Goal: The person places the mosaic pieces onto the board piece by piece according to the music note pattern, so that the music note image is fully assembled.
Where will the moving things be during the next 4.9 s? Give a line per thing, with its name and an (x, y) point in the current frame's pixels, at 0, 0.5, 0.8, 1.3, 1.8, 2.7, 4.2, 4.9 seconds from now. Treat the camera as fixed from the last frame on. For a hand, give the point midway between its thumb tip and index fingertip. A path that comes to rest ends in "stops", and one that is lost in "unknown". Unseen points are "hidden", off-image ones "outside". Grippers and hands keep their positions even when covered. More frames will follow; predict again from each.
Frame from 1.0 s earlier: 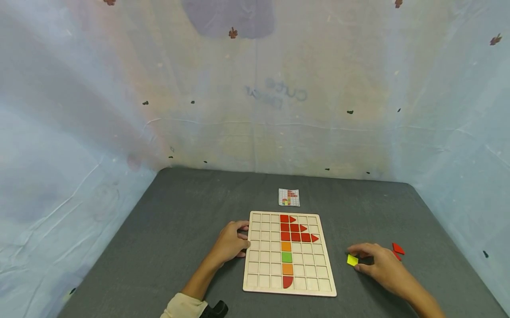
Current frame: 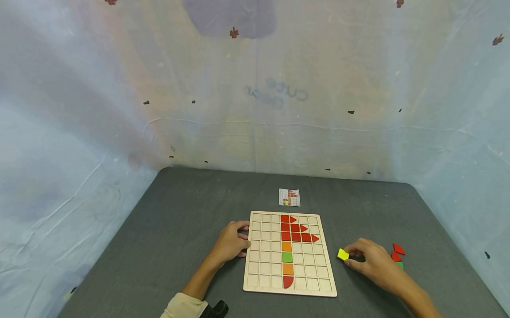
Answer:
yellow square tile: (343, 254) (318, 256) (301, 262) (282, 273) (278, 279) stops
right hand: (341, 261) (316, 261) (300, 267) (280, 278) (275, 283) (275, 284) (347, 238) (375, 242)

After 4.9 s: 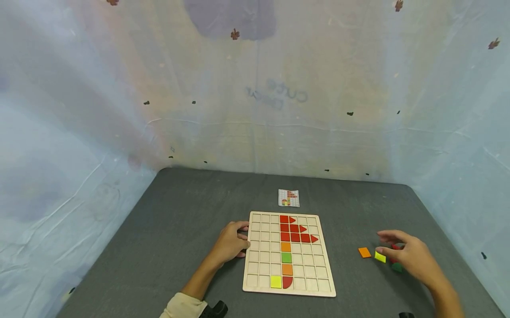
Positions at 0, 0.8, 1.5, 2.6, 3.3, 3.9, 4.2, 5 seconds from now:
yellow square tile: (380, 257) (380, 255) (380, 255) (350, 248) (333, 248) (315, 248) (305, 251) (280, 262)
right hand: (374, 243) (379, 256) (379, 257) (349, 253) (330, 250) (313, 250) (303, 254) (277, 266)

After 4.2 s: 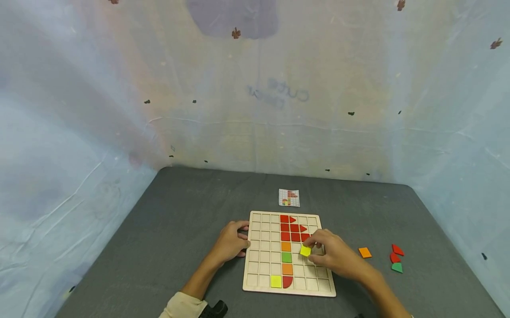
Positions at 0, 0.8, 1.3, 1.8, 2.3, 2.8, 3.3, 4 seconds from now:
yellow square tile: (305, 251) (281, 262) (276, 266) stops
right hand: (303, 254) (278, 266) (274, 269) (271, 268) (283, 262) (306, 250) (332, 244) (353, 247)

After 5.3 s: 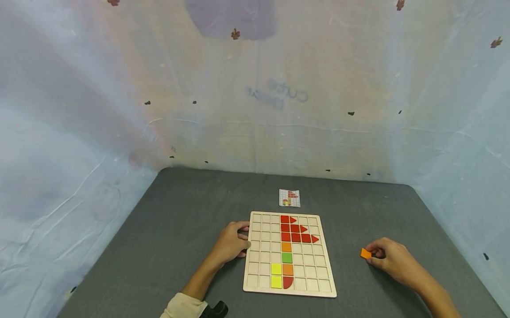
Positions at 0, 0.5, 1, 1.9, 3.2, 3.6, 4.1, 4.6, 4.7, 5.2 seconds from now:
orange square tile: (366, 254) (360, 253) (343, 248) (303, 253) (266, 266) stops
right hand: (364, 259) (359, 258) (340, 252) (300, 257) (265, 270) (263, 272) (263, 272) (271, 262) (276, 260) (308, 253)

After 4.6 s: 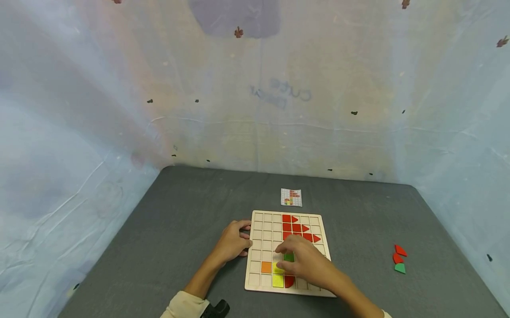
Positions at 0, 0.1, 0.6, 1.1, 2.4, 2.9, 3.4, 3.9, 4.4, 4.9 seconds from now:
green quarter-circle tile: (400, 268) (400, 268) (400, 268) (400, 268) (400, 266) (397, 266) (396, 264) (395, 264) (374, 256) (337, 258)
right hand: (273, 262) (278, 259) (310, 252) (339, 250) (392, 265) (395, 266) (391, 265) (394, 272) (372, 261) (335, 263)

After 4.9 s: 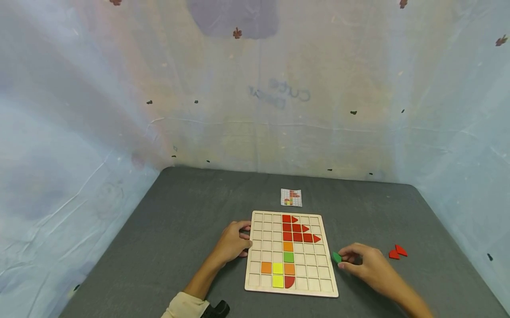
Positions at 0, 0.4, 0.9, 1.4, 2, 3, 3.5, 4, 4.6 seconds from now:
green quarter-circle tile: (337, 258) (315, 260) (296, 263) (281, 270) (270, 276) stops
right hand: (335, 263) (313, 264) (295, 268) (280, 275) (268, 281) (265, 284) (269, 276) (296, 259) (342, 245)

